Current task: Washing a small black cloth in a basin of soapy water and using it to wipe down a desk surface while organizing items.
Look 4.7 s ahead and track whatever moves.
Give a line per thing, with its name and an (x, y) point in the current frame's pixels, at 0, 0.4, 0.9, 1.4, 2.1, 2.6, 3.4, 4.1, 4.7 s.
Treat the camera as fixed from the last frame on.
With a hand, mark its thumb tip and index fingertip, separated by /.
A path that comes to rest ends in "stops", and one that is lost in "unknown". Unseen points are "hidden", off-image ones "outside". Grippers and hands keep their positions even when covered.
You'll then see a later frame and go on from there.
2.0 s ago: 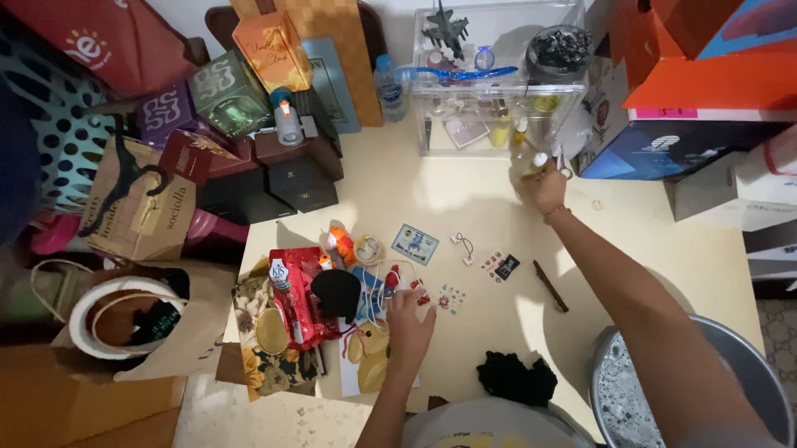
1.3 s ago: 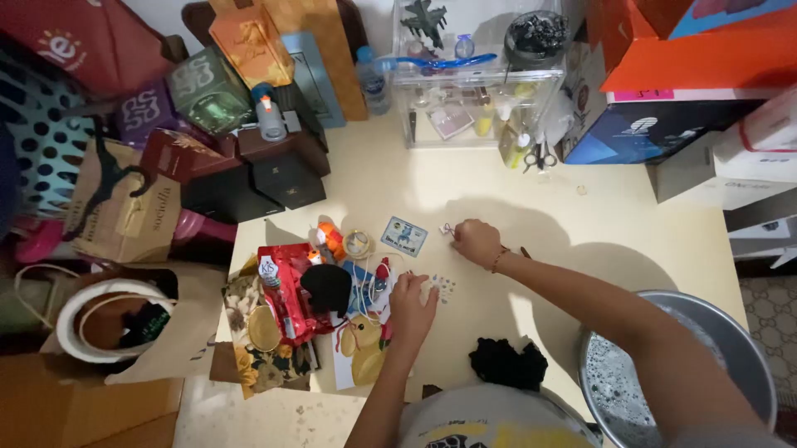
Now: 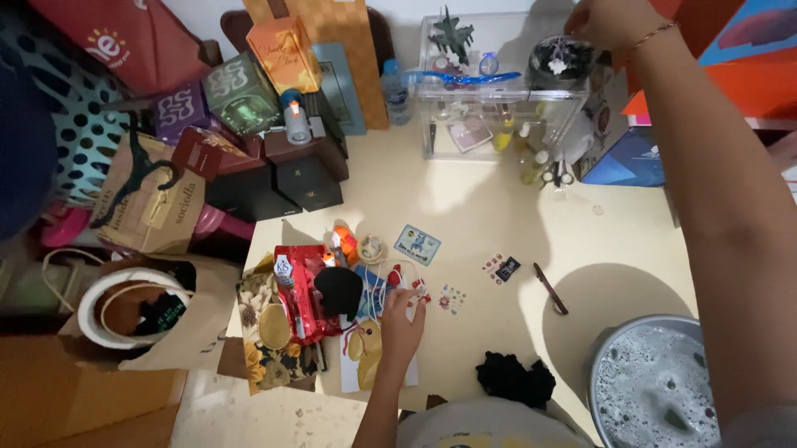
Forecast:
clear multicolored sticker sheet: (451, 299) (451, 299) (451, 299) (454, 299) (468, 290) (461, 271) (463, 294) (457, 290) (462, 284)
sheet of small red stickers: (493, 266) (493, 266) (493, 266) (499, 281) (496, 287) (486, 251) (476, 292) stops
small black sticker: (507, 269) (507, 269) (507, 269) (507, 269) (507, 269) (507, 269) (507, 269) (520, 296) (471, 289)
left hand: (422, 303)/(418, 293) (421, 305)/(415, 295) (443, 301)/(433, 292) (444, 300)/(431, 295) (458, 294)/(451, 284) (442, 280)/(443, 276) (455, 279)/(455, 269) (447, 281)/(447, 268) (457, 276)/(456, 272)
right hand: (577, 30)/(570, 26) (547, 98)/(545, 86) (509, 279)/(489, 256) (507, 280)/(500, 266) (500, 278)/(500, 273) (499, 256)/(493, 250) (483, 285)/(471, 257) (524, 286)/(523, 284) (485, 295)/(486, 283)

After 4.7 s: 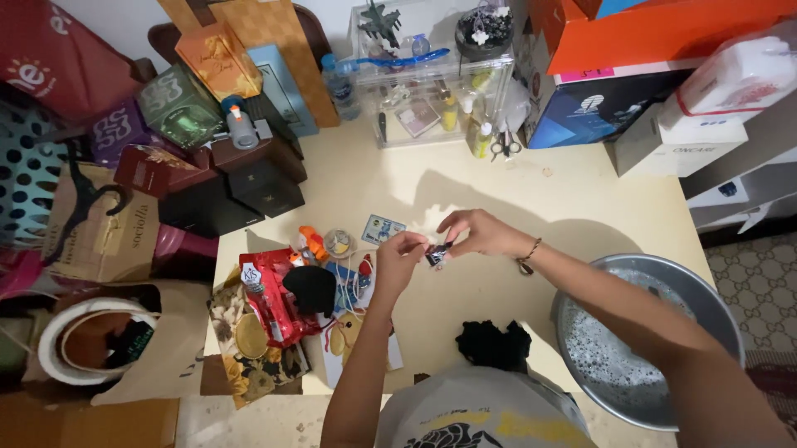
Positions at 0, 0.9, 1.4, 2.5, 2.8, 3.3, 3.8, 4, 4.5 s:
sheet of small red stickers: (438, 255) (441, 18) (428, 15) (420, 26) (417, 29) (417, 29) (417, 29) hidden hidden
small black sticker: (437, 254) (430, 1) outside (412, 28) (411, 35) (411, 35) (411, 35) hidden hidden
small red and white sticker: hidden hidden hidden (386, 256) (386, 256) (396, 258) (428, 114) (428, 27) (431, 23)
light blue illustrated card: (382, 230) (382, 230) (382, 230) (382, 230) (382, 230) (382, 230) (382, 230) (382, 230) (392, 218)
left hand: (424, 246)/(423, 242) (404, 257)/(405, 253) (397, 256)/(399, 251) (372, 274)/(371, 268) (351, 293)/(347, 289) (368, 286)/(349, 272) (370, 264)/(357, 255) (380, 251)/(369, 242) (399, 230)/(375, 210)
right hand: (449, 256)/(449, 246) outside outside (417, 25)/(417, 28) (403, 200)/(403, 194) (400, 267)/(399, 250) (429, 121)/(429, 121) (440, 34)/(440, 30) (446, 52)/(446, 49)

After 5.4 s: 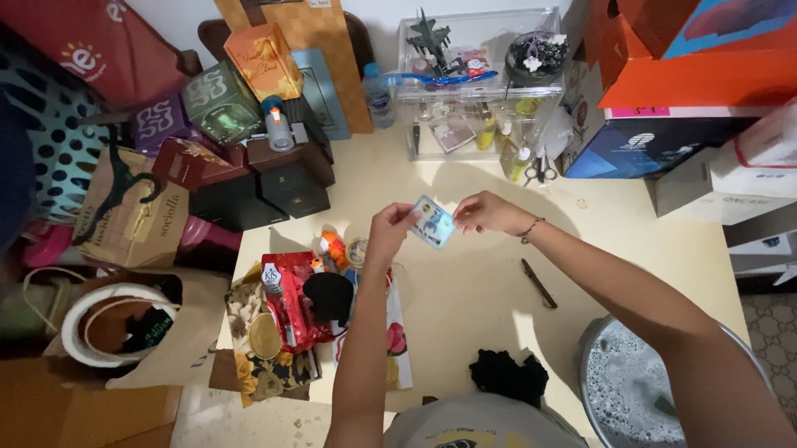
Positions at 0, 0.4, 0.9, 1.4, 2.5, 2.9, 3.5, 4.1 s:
light blue illustrated card: (431, 221) (453, 90) (433, 80) outside outside stops
left hand: (418, 214)/(417, 211) (408, 211)/(401, 202) (400, 97)/(401, 93) outside (355, 1)/outside (317, 265)/(314, 267) (378, 349)/(363, 336) (338, 311)/(325, 301)
right hand: (457, 223)/(454, 224) (479, 125)/(473, 121) (447, 123)/(443, 118) (485, 137)/(478, 138) (498, 161)/(490, 162) (474, 213)/(470, 212) (406, 314)/(417, 308) (385, 275)/(386, 267)

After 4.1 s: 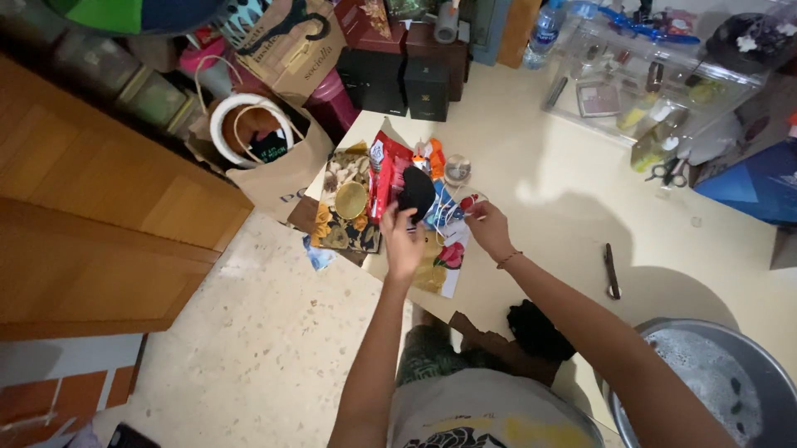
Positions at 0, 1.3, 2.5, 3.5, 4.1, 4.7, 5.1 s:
black face mask: (416, 193) (460, 196) (771, 134) (738, 141) (731, 123) stops
left hand: (418, 225)/(412, 211) (448, 180)/(450, 168) (457, 168)/(461, 165) (442, 170)/(446, 167) (378, 168)/(381, 162) (387, 184)/(388, 179) (397, 182)/(399, 174)
right hand: (466, 219)/(470, 213) (491, 181)/(485, 193) (777, 156)/(789, 160) (724, 158)/(727, 171) (478, 166)/(497, 139) (453, 177)/(456, 150) (465, 185)/(471, 153)

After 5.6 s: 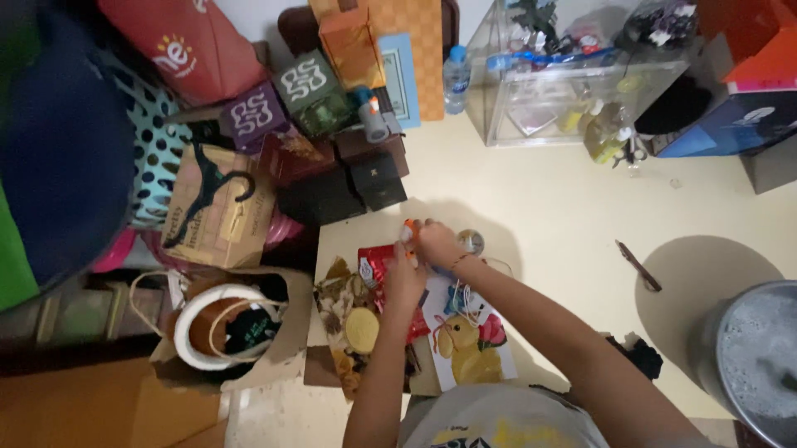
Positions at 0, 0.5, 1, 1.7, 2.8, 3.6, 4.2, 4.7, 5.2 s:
larger orange and white figurine: (412, 231) (426, 207) outside outside outside stops
smaller orange and white figurine: (410, 255) (397, 241) (534, 16) outside outside stops
white cable with small module: (463, 299) (463, 299) (463, 299) (463, 299) (463, 299) (460, 273) (471, 281) (485, 291) (501, 306)
blue keychain with strap: (455, 295) (455, 295) (455, 295) (455, 295) (455, 295) (444, 269) (451, 266) (453, 281) (435, 294)
left hand: (419, 260)/(403, 242) (408, 241)/(393, 240) (551, 21)/(531, 16) outside (407, 218)/(407, 213) (442, 288)/(436, 276) (464, 289)/(453, 275) (458, 304)/(455, 287) (438, 302)/(435, 288)
right hand: (413, 244)/(415, 224) (432, 215)/(435, 207) (677, 18)/outside outside (583, 134)/(573, 123) (463, 273)/(464, 254) (491, 275)/(489, 259) (490, 290)/(489, 270) (490, 290)/(492, 268)

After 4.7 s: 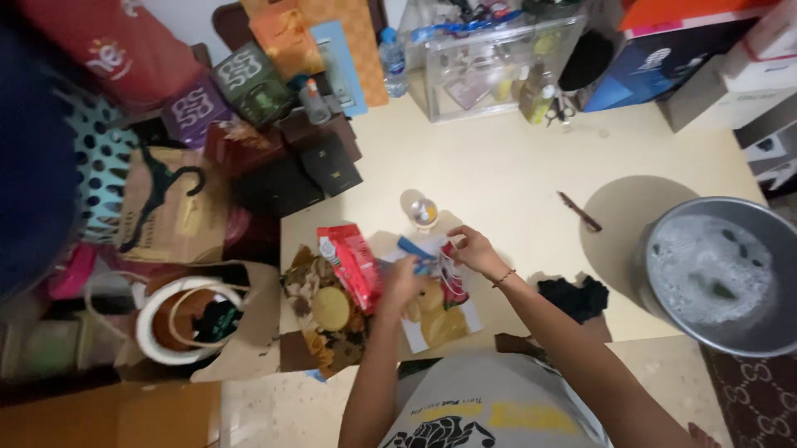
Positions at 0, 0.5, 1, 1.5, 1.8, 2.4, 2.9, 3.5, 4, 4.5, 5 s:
yellow-green pump bottle: (542, 106) (542, 106) (542, 106) (530, 92) (531, 80) outside stops
white cable with small module: (448, 258) (467, 270) (471, 256) stops
blue keychain with strap: (417, 254) (398, 266) (404, 276) (406, 262) (402, 257) (409, 265) stops
small black cloth: (574, 297) (574, 297) (574, 297) (574, 297) (574, 297) (574, 297) (574, 297) (574, 297) (574, 297) (574, 297) (619, 246)
left hand: (425, 275)/(420, 259) (402, 274)/(397, 262) (393, 287)/(390, 272) (404, 263)/(393, 255) (398, 266)/(387, 258) (392, 264)/(385, 260) (389, 265)/(380, 257) (435, 244)/(430, 235) (687, 270)/(683, 263) (613, 245)/(619, 224) (616, 245)/(606, 228)
right hand: (452, 256)/(450, 237) (453, 256)/(453, 235) (507, 204)/(510, 191) (517, 109)/(538, 85) (520, 95)/(531, 80) outside unknown

